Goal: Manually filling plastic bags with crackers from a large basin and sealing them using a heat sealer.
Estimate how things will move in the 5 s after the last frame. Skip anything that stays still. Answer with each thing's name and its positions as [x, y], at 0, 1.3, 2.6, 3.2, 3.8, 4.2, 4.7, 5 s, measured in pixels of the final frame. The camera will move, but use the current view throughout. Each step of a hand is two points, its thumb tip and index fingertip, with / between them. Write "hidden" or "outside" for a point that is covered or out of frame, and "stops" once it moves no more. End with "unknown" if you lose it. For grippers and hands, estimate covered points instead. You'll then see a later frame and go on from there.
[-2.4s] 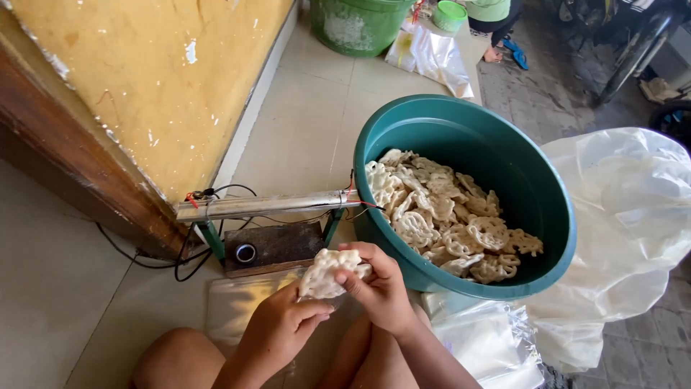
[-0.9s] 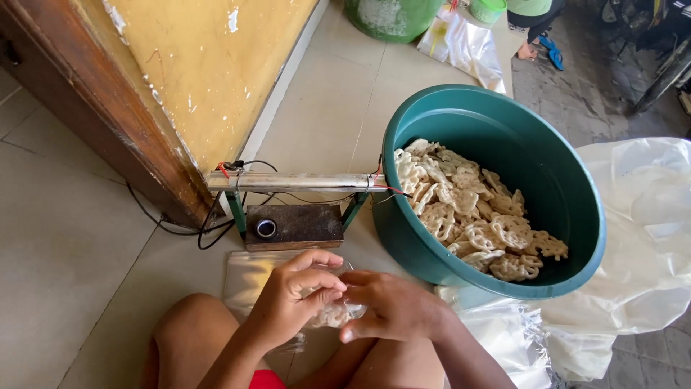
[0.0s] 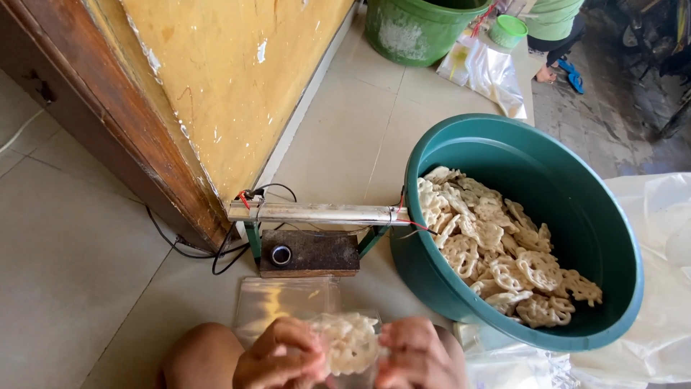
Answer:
clear plastic bag: [345, 346] [338, 288] [340, 279] [339, 277] [334, 348] [339, 353] [346, 363] [268, 355]
white lattice crackers: [348, 343] [338, 288] [339, 280] [336, 279] [332, 354] [334, 356] [340, 368] [272, 357]
left hand: [322, 375]/[318, 364] [301, 239]/[306, 240] [306, 231]/[307, 231] [329, 262]/[329, 263] [301, 309]/[307, 306] [345, 374]/[317, 296] [358, 386]/[338, 335] [220, 358]/[222, 320]
right hand: [370, 369]/[381, 373] [377, 240]/[371, 240] [381, 232]/[375, 234] [361, 275]/[394, 241] [364, 357]/[365, 287] [349, 371]/[358, 316] [360, 384]/[367, 327] [356, 365]/[359, 305]

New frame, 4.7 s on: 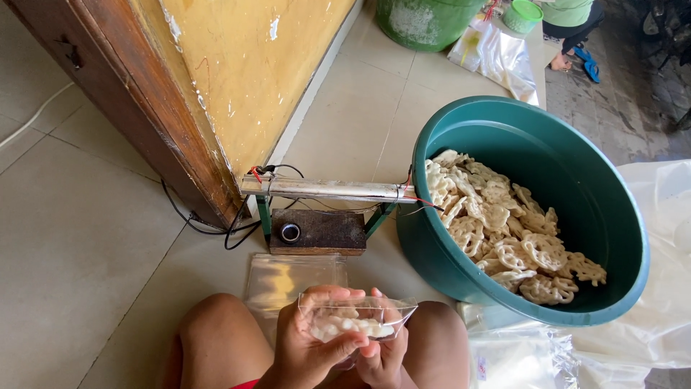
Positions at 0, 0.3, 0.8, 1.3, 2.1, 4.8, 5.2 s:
clear plastic bag: [354, 322] [278, 319] hidden hidden hidden hidden hidden
white lattice crackers: [348, 326] [282, 321] hidden hidden hidden hidden hidden
clear plastic bag: hidden hidden hidden [297, 300] [317, 299] [317, 283] [373, 291]
white lattice crackers: hidden hidden hidden hidden hidden [507, 189] [398, 258]
left hand: [366, 340]/[347, 294] [233, 319]/[235, 285] [314, 321]/[305, 296] [289, 321]/[296, 319] [305, 281]/[312, 267] [314, 308]/[310, 307] [360, 295]/[364, 288]
right hand: [367, 343]/[374, 293] [363, 326]/[366, 275] [401, 317]/[407, 274] [401, 326]/[406, 291] [392, 333]/[399, 300] [523, 187]/[536, 180] [419, 260]/[431, 243]

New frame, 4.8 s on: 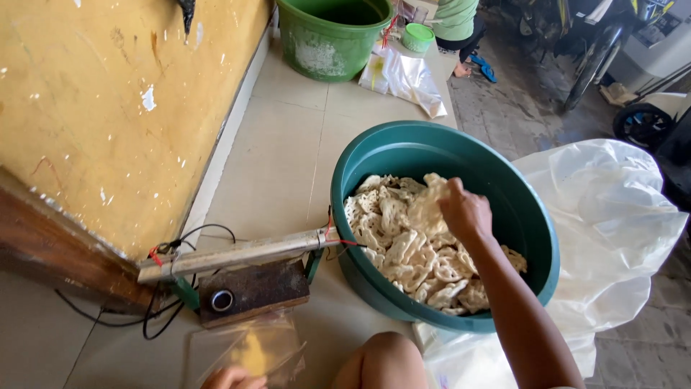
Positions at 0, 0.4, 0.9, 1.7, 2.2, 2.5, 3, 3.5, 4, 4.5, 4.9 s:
clear plastic bag: [262, 354] [303, 368] [291, 385] outside outside outside outside [265, 358] [251, 340] [244, 330] [244, 327]
white lattice crackers: [430, 205] [309, 335] [293, 355] outside outside outside outside [261, 368] [252, 347] [242, 336] [243, 333]
left hand: [264, 385]/[259, 385] [289, 376]/[291, 368] outside outside/[244, 342] outside/[261, 362] outside outside [242, 367]/[237, 355] [210, 303]/[213, 301] [193, 292]/[195, 291] [193, 286]/[195, 290]
right hand: [443, 201]/[452, 191] [333, 330]/[339, 310] [309, 363]/[303, 345] outside outside outside [341, 374]/[342, 382] [295, 343]/[290, 324] [293, 282]/[286, 285] [280, 270]/[275, 272] [274, 263]/[273, 267]

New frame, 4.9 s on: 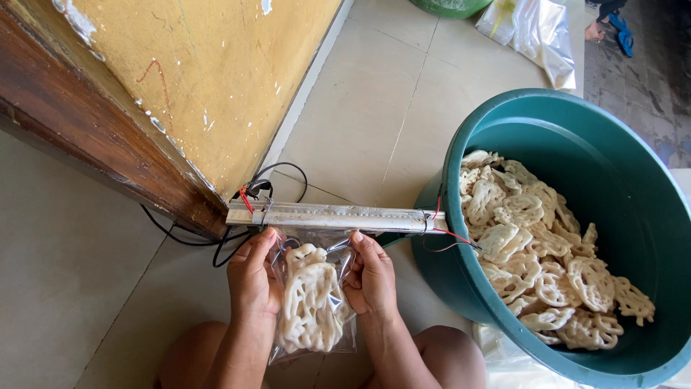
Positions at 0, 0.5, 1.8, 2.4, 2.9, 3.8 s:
clear plastic bag: hidden hidden [314, 316] [320, 328] outside outside
left hand: [268, 232]/[268, 236] [265, 247]/[272, 242] [314, 315]/[296, 291] [301, 319]/[311, 308] [328, 362]/[344, 361] [326, 366]/[331, 360]
right hand: [357, 233]/[355, 237] [362, 241]/[354, 241] outside/[432, 349] [377, 376]/[394, 332] outside/[389, 324] outside

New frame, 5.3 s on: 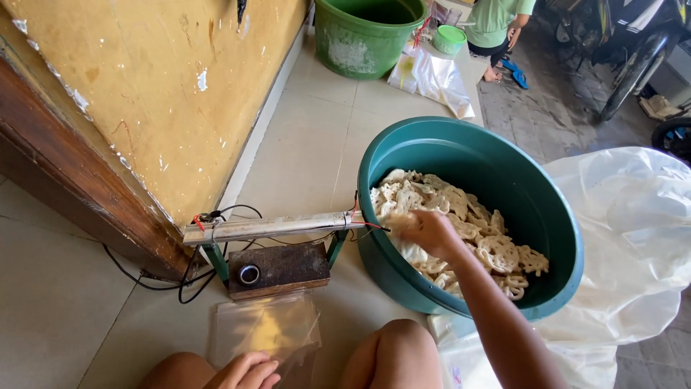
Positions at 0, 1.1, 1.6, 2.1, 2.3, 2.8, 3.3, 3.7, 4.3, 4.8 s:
clear plastic bag: [283, 351] [307, 348] [304, 351] [312, 338] [304, 345] [301, 372] [307, 364] [309, 383] [302, 339] [281, 331]
white lattice crackers: [401, 225] [342, 310] [325, 313] [322, 307] [309, 323] outside [306, 378] [311, 380] [299, 344] [283, 337]
left hand: [275, 376]/[273, 364] [303, 359]/[302, 357] [302, 353]/[301, 348] [304, 347]/[300, 352] [309, 354]/[306, 349] [318, 358]/[314, 360] outside/[302, 334] outside [278, 352]/[279, 332] [252, 301]/[252, 295]
right hand: [400, 237]/[406, 227] [370, 304]/[369, 290] [330, 320]/[337, 280] [337, 306]/[337, 276] [322, 317]/[315, 290] [313, 377]/[312, 366] [331, 342]/[323, 325] outside [338, 330]/[326, 317] [321, 282]/[320, 286]

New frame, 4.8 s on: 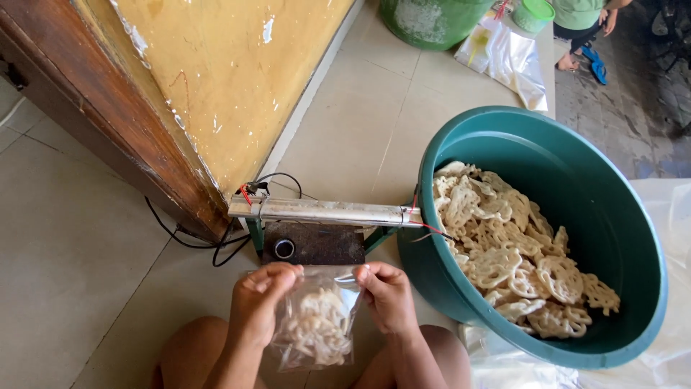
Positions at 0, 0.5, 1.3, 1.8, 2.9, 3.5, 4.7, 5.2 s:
clear plastic bag: [316, 318] [308, 279] [308, 277] [310, 301] hidden hidden hidden hidden
white lattice crackers: [317, 325] [308, 283] [307, 282] [301, 291] hidden hidden hidden hidden
clear plastic bag: hidden hidden hidden hidden hidden [302, 310] [308, 316] [336, 357]
left hand: [291, 282]/[292, 276] [267, 232]/[269, 233] [269, 227]/[271, 229] [285, 283]/[287, 284] [92, 317]/[106, 307] [287, 317]/[279, 307] [295, 320]/[291, 308] [293, 377]/[293, 296]
right hand: [363, 272]/[360, 276] [348, 232]/[344, 232] [349, 229]/[345, 230] [322, 283]/[337, 261] [391, 348]/[412, 302] [385, 369]/[398, 323] [356, 381]/[368, 329] [351, 352]/[347, 343]

